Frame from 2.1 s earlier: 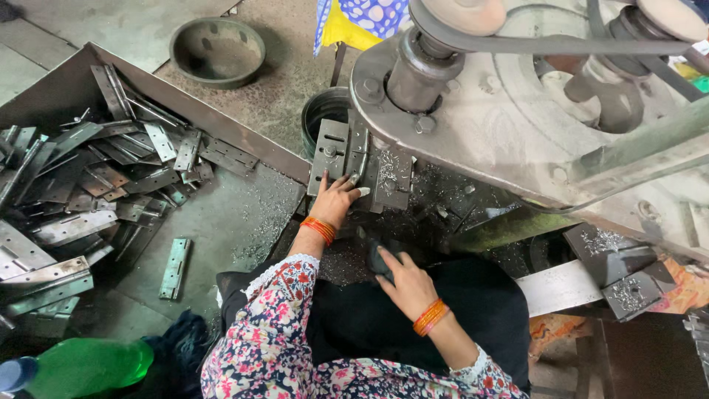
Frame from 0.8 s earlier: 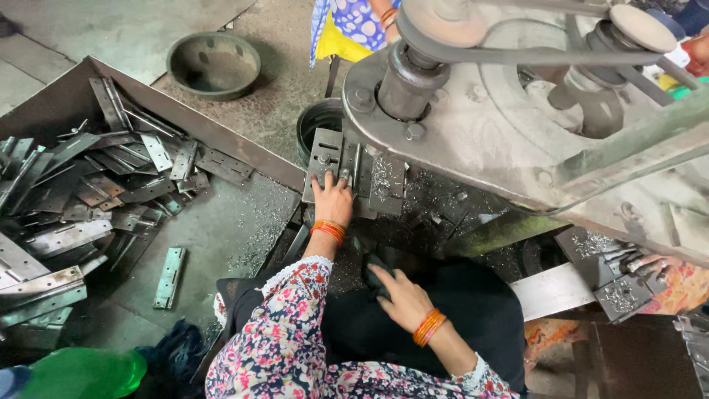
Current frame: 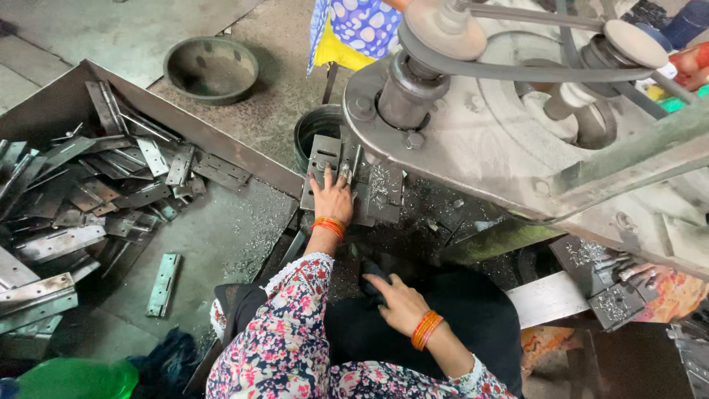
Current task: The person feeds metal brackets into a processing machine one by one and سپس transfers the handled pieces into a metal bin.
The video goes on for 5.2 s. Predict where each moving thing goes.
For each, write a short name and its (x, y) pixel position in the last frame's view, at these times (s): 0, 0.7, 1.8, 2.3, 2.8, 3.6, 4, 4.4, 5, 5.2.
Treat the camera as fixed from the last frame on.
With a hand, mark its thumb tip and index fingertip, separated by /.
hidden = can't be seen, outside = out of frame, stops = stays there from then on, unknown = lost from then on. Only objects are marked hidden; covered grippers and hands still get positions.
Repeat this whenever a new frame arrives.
steel hinge: (352, 164) (338, 178) (313, 210) (355, 215) (347, 201) (351, 191) (353, 179) (352, 177) (361, 197) (360, 188)
bent metal lever with black grip: (373, 277) (381, 286) (397, 267) (381, 280) (381, 280) (371, 265) (377, 269) (364, 273) (350, 253) (349, 254)
left hand: (348, 192)/(346, 183) (333, 212)/(335, 193) (308, 221)/(303, 213) (324, 211)/(324, 201) (328, 214)/(334, 193) (347, 227)/(352, 203) (344, 212)/(354, 192) (349, 207)/(347, 200) (357, 223)/(354, 219) (366, 214)/(362, 213)
right hand: (384, 309)/(368, 273) (369, 317)/(354, 286) (363, 268)/(370, 245) (385, 233)/(395, 226) (362, 240)/(357, 229) (380, 258)/(373, 241) (389, 276)/(390, 250) (378, 286)/(387, 255) (375, 255)/(387, 232) (375, 255)/(388, 232)

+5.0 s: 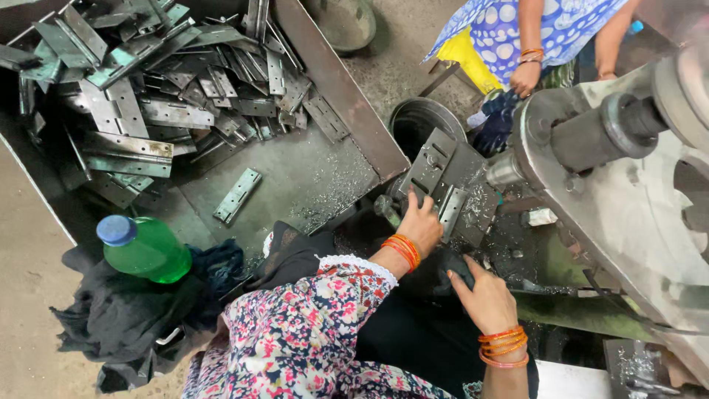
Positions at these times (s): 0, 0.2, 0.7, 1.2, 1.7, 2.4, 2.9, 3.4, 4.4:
steel hinge: (449, 211) (452, 202) (455, 201) (447, 198) (443, 196) (447, 196) (446, 185) (446, 181) (449, 178)
bent metal lever with black grip: (455, 267) (452, 267) (450, 262) (457, 259) (472, 246) (422, 294) (451, 275) (436, 291) (436, 287)
left hand: (434, 234)/(430, 228) (446, 229)/(440, 226) (449, 234)/(443, 225) (437, 227)/(433, 218) (431, 223)/(429, 212) (433, 220)/(432, 210) (433, 207)/(429, 201) (431, 204)/(431, 195) (433, 208)/(430, 201)
right hand: (450, 274)/(466, 256) (450, 274)/(467, 258) (450, 282)/(464, 265) (443, 278)/(457, 264) (446, 255)/(462, 251) (398, 331)/(423, 290) (428, 285)/(445, 258) (411, 307)/(432, 270) (414, 306)/(434, 269)

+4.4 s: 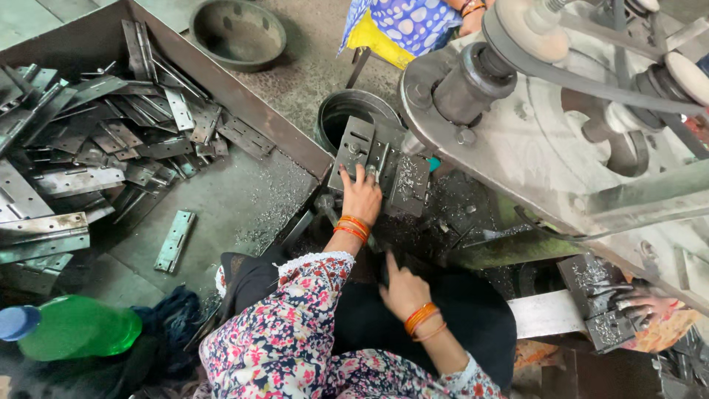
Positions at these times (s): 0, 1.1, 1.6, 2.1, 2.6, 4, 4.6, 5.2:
steel hinge: (382, 162) (384, 154) (385, 151) (384, 145) hidden hidden hidden hidden
shiny steel hinge: (174, 241) (174, 241) (174, 241) (174, 241) (166, 262) (223, 241) (378, 191) (382, 166)
bent metal lever with black grip: (384, 268) (374, 283) (385, 262) (371, 286) (378, 253) (368, 262) (375, 257) (383, 254)
left hand: (375, 194)/(372, 188) (376, 189)/(373, 180) (376, 187)/(373, 177) (371, 184)/(368, 170) (213, 231)/(199, 204) (207, 239)/(212, 209) (359, 223)/(379, 196) (362, 223)/(386, 197)
right hand: (381, 291)/(391, 251) (370, 307)/(381, 263) (380, 278)/(389, 242) (364, 307)/(376, 267) (375, 267)/(382, 247) (361, 278)/(372, 256) (368, 275)/(380, 260) (374, 267)/(385, 242)

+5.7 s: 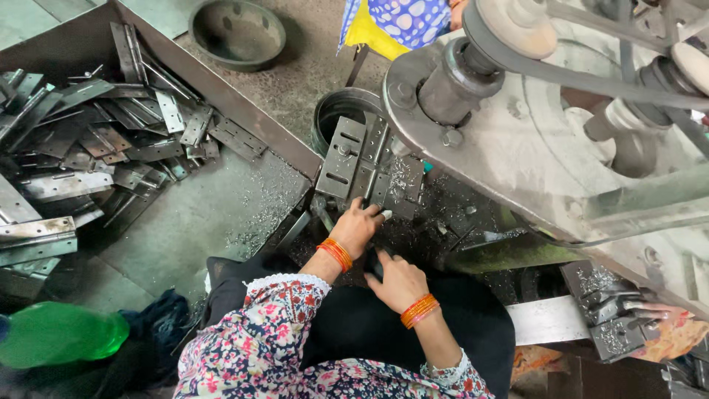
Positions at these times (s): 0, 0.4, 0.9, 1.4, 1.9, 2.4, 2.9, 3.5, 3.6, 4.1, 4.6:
shiny steel hinge: (374, 172) (374, 167) (373, 163) (370, 165) (369, 162) (372, 158) (373, 145) (371, 142) (371, 141) (373, 149) (363, 194)
bent metal lever with black grip: (374, 264) (376, 261) (367, 290) (372, 268) (372, 279) (364, 289) (372, 266) (368, 272) (368, 274) (363, 284) (369, 269)
left hand: (366, 233)/(389, 211) (364, 216)/(372, 198) (368, 214)/(379, 201) (362, 201)/(358, 194) (363, 194)/(362, 189) (364, 192)/(363, 182) (366, 181)/(364, 172) (363, 178)/(361, 169) (362, 178)/(361, 169) (361, 174)/(364, 159) (346, 226)/(348, 217)
right hand: (367, 276)/(380, 246) (367, 279)/(383, 241) (358, 310)/(376, 269) (367, 284)/(380, 248) (366, 297)/(378, 255) (357, 306)/(370, 263) (367, 281)/(376, 246) (363, 291)/(373, 251) (364, 293)/(373, 252) (359, 308)/(370, 263) (361, 289)/(372, 251)

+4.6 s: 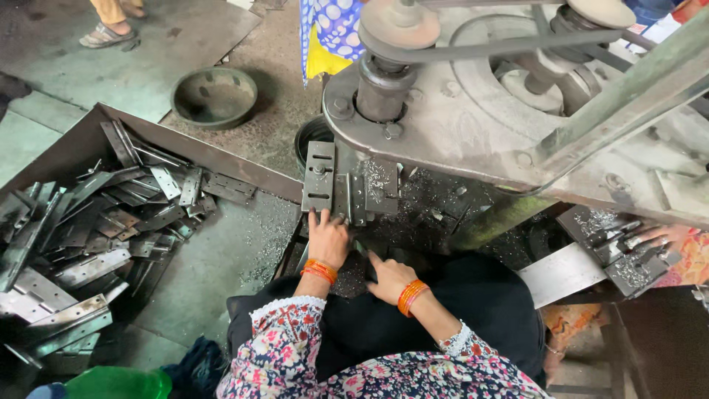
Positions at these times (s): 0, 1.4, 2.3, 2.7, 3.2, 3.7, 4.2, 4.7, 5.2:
shiny steel hinge: (347, 199) (362, 207) (356, 187) (356, 177) (353, 174) (353, 173) (350, 173) (356, 168) (353, 162)
bent metal lever with black grip: (371, 266) (394, 280) (379, 291) (379, 268) (377, 270) (380, 288) (380, 296) (384, 275) (383, 285)
left hand: (343, 233)/(342, 224) (337, 205)/(334, 191) (350, 218)/(350, 208) (351, 205)/(350, 199) (350, 202)/(347, 200) (352, 202)/(350, 200) (351, 205)/(348, 201) (357, 197)/(355, 195) (356, 204)/(353, 196)
right hand: (369, 287)/(372, 249) (379, 234)/(373, 219) (379, 311)/(373, 273) (378, 285)/(376, 257) (376, 284)/(373, 261) (380, 303)/(374, 276) (380, 309)/(375, 284) (386, 290)/(381, 267) (382, 299)/(377, 275)

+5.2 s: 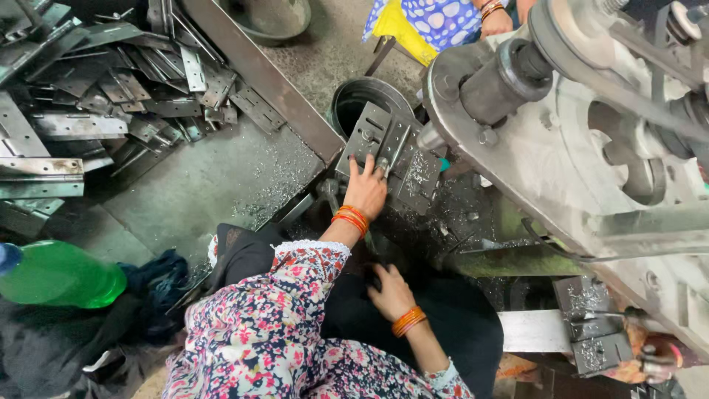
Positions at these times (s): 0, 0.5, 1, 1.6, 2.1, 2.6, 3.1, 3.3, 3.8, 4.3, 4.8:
long steel hinge: (41, 177) (41, 177) (41, 177) (31, 174) (45, 184) (402, 177) (398, 157) (397, 151) (396, 140) (395, 138) (396, 151)
bent metal lever with black grip: (377, 276) (369, 292) (380, 249) (382, 256) (383, 252) (388, 251) (386, 252) (383, 252) (379, 256) (378, 272) (368, 288)
left hand: (382, 188)/(379, 179) (388, 175)/(386, 164) (331, 151)/(324, 136) (103, 163)/(88, 151) (104, 159)/(88, 139) (369, 182)/(400, 154) (387, 225)/(402, 214) (379, 214)/(389, 197) (368, 194)/(366, 189) (372, 192)/(369, 186) (376, 186)/(374, 179)
right hand: (369, 288)/(371, 264) (363, 296)/(364, 276) (376, 255)/(382, 233) (377, 258)/(383, 240) (376, 257)/(381, 240) (379, 256)/(385, 239) (374, 258)/(381, 242) (371, 261)/(378, 240) (368, 276)/(375, 244) (365, 285)/(371, 262) (358, 300)/(364, 279)

